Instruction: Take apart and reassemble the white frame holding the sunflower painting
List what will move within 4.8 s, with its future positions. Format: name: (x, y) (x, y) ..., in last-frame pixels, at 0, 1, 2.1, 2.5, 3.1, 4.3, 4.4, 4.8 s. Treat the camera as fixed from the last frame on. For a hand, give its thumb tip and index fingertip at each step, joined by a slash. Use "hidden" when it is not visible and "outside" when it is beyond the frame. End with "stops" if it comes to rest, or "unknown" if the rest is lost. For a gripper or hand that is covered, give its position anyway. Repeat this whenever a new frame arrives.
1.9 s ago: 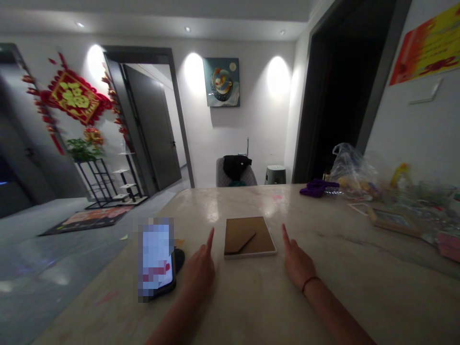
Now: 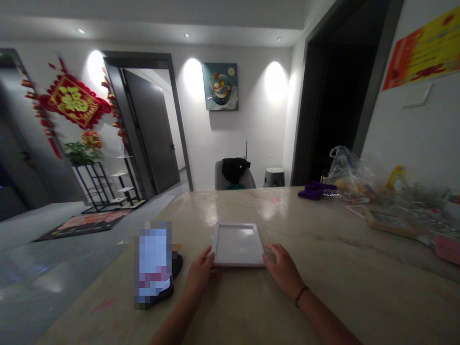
white picture frame: (239, 245) (243, 246) (237, 234) (239, 237) (224, 238) (251, 263) stops
brown backing board with stand: hidden hidden hidden (254, 255) (229, 238) (250, 261) stops
sunflower painting: (238, 243) (243, 245) (236, 233) (239, 236) hidden hidden hidden hidden
left hand: (214, 253)/(213, 247) (206, 246)/(213, 278) (231, 264)/(238, 254) (234, 269)/(235, 261) (233, 257)/(226, 256) (233, 260)/(234, 266) stops
right hand: (266, 254)/(263, 246) (285, 234)/(284, 261) (260, 255)/(261, 245) (264, 245)/(261, 249) (260, 248)/(257, 255) (270, 248)/(270, 237) (260, 256)/(262, 241) (240, 310)/(249, 253)

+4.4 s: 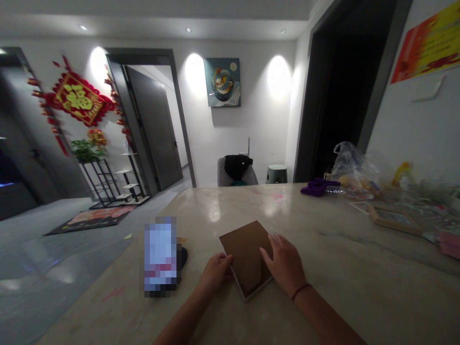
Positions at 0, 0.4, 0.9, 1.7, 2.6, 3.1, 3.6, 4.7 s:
white picture frame: (251, 259) (253, 258) (253, 258) (253, 257) (253, 253) (253, 257) (260, 251) (246, 248)
brown backing board with stand: (251, 257) (253, 257) (253, 256) (253, 254) (253, 251) (242, 253) (229, 250) (291, 233)
sunflower painting: hidden hidden hidden hidden hidden hidden (265, 248) (245, 246)
left hand: (236, 254)/(236, 258) (233, 255)/(235, 259) (231, 255)/(237, 263) (233, 253)/(234, 257) (230, 247)/(229, 255) (229, 251)/(229, 251) (212, 245)/(214, 244) (224, 261)/(222, 248)
right hand: (262, 249)/(265, 235) (243, 299)/(251, 247) (242, 301)/(251, 247) unknown

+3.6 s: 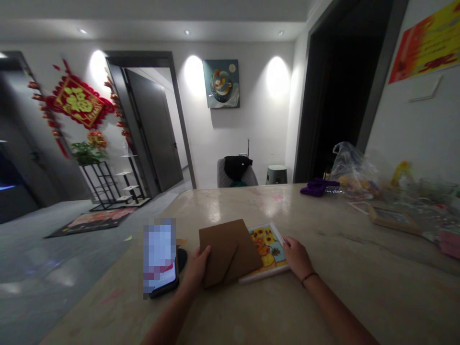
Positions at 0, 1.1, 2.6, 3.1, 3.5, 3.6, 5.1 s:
white picture frame: (259, 252) (245, 249) (249, 254) (244, 254) (243, 255) (243, 255) (244, 261)
brown backing board with stand: (229, 252) (291, 234) (292, 245) stops
sunflower painting: (264, 249) (245, 247) (248, 253) (244, 253) (243, 251) (242, 252) (258, 228)
left hand: (212, 247)/(214, 246) (224, 263)/(222, 249) (223, 246)/(230, 248) (219, 247)/(225, 244) (221, 247)/(227, 245) (222, 247)/(227, 246) (217, 249)/(213, 241)
right hand: (286, 243)/(278, 240) (314, 234)/(310, 227) (274, 237)/(268, 232) (271, 240)/(268, 234) (236, 278)/(240, 251) (235, 282)/(238, 253) (272, 234)/(268, 236)

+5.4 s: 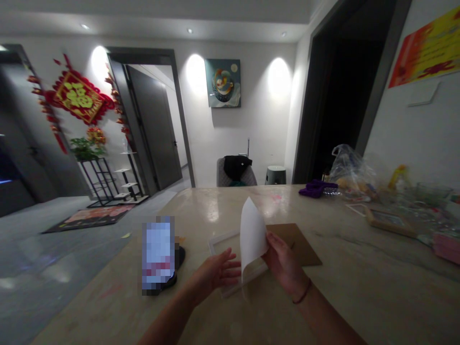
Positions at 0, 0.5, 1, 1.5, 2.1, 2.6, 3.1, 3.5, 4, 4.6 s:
white picture frame: (240, 262) (240, 262) (240, 262) (240, 262) (240, 262) (239, 258) (235, 260) (235, 260) (224, 264) (231, 260)
brown backing board with stand: (290, 244) (290, 244) (290, 244) (290, 244) (290, 244) (286, 245) (284, 246) (281, 247) (276, 246) (279, 241)
sunflower painting: (252, 234) (239, 229) (241, 257) (241, 257) (239, 257) (239, 256) (236, 258) (235, 258) (225, 262) (232, 258)
left hand: (232, 248)/(239, 258) (216, 240)/(215, 238) (218, 260)/(217, 246) (221, 267)/(215, 250) (218, 262)/(210, 249) (211, 259)/(209, 247) (205, 262)/(209, 247) (201, 261)/(207, 247) (221, 260)/(214, 248) (225, 260)/(214, 247)
right hand: (267, 235)/(264, 235) (270, 233)/(266, 233) (268, 250)/(263, 250) (268, 247)/(262, 250) (257, 257)/(254, 243) (289, 244)/(299, 238) (300, 236)/(300, 238) (295, 236)/(298, 235) (291, 242)/(291, 238) (296, 236)/(295, 229)

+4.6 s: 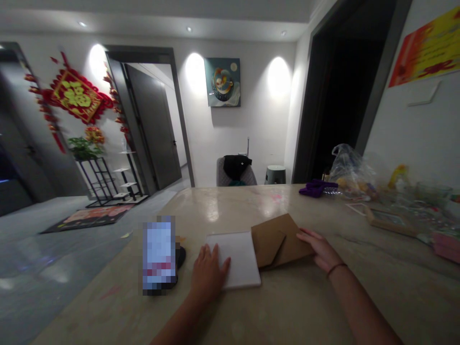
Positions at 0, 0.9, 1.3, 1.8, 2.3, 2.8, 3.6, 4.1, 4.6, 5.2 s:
white picture frame: (233, 260) (246, 260) (249, 260) (248, 259) (247, 259) (245, 260) (245, 255) (246, 239) (247, 237) (256, 232)
brown backing board with stand: (281, 241) (265, 247) (255, 252) (249, 256) (246, 257) (245, 258) (245, 253) (246, 237) (247, 236) (255, 231)
sunflower painting: (233, 258) (233, 263) (230, 269) hidden hidden hidden hidden hidden hidden hidden
left hand: (227, 259)/(215, 247) (219, 263)/(218, 254) (224, 261)/(221, 253) (223, 262)/(220, 251) (226, 262)/(221, 251) (229, 265)/(224, 249) (227, 254)/(225, 249) (232, 259)/(236, 244) (216, 255)/(210, 230) (239, 266)/(240, 256)
right hand: (297, 235)/(296, 228) (285, 237)/(280, 229) (277, 241)/(272, 232) (270, 244)/(266, 236) (266, 250)/(264, 240) (259, 255)/(260, 241) (255, 280)/(259, 248) (258, 258)/(256, 239) (293, 250)/(287, 220) (268, 238)/(269, 237)

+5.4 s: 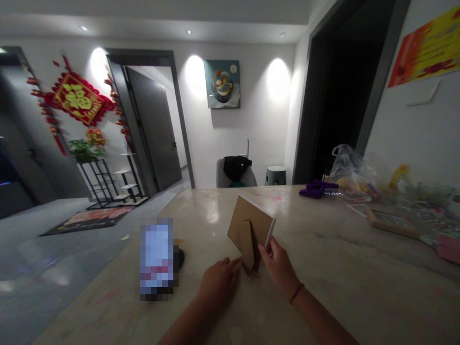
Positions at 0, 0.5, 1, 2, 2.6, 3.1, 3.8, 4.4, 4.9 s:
white picture frame: (252, 233) (251, 246) (250, 246) (248, 242) (245, 231) (242, 228) (235, 221) (248, 237) (234, 233)
brown backing board with stand: (250, 233) hidden hidden hidden hidden hidden (260, 232) (251, 238) (235, 232)
sunflower painting: hidden (251, 244) (250, 245) (248, 241) (245, 230) (242, 227) (233, 221) hidden hidden
left hand: (238, 269)/(242, 260) (211, 245)/(219, 245) (234, 270)/(232, 257) (206, 239)/(214, 265) (224, 256)/(223, 246) (222, 256)/(225, 244) (228, 257)/(231, 250) (248, 269)/(248, 263) (238, 259)/(239, 247)
right hand: (260, 246)/(261, 251) (254, 266)/(247, 257) unknown

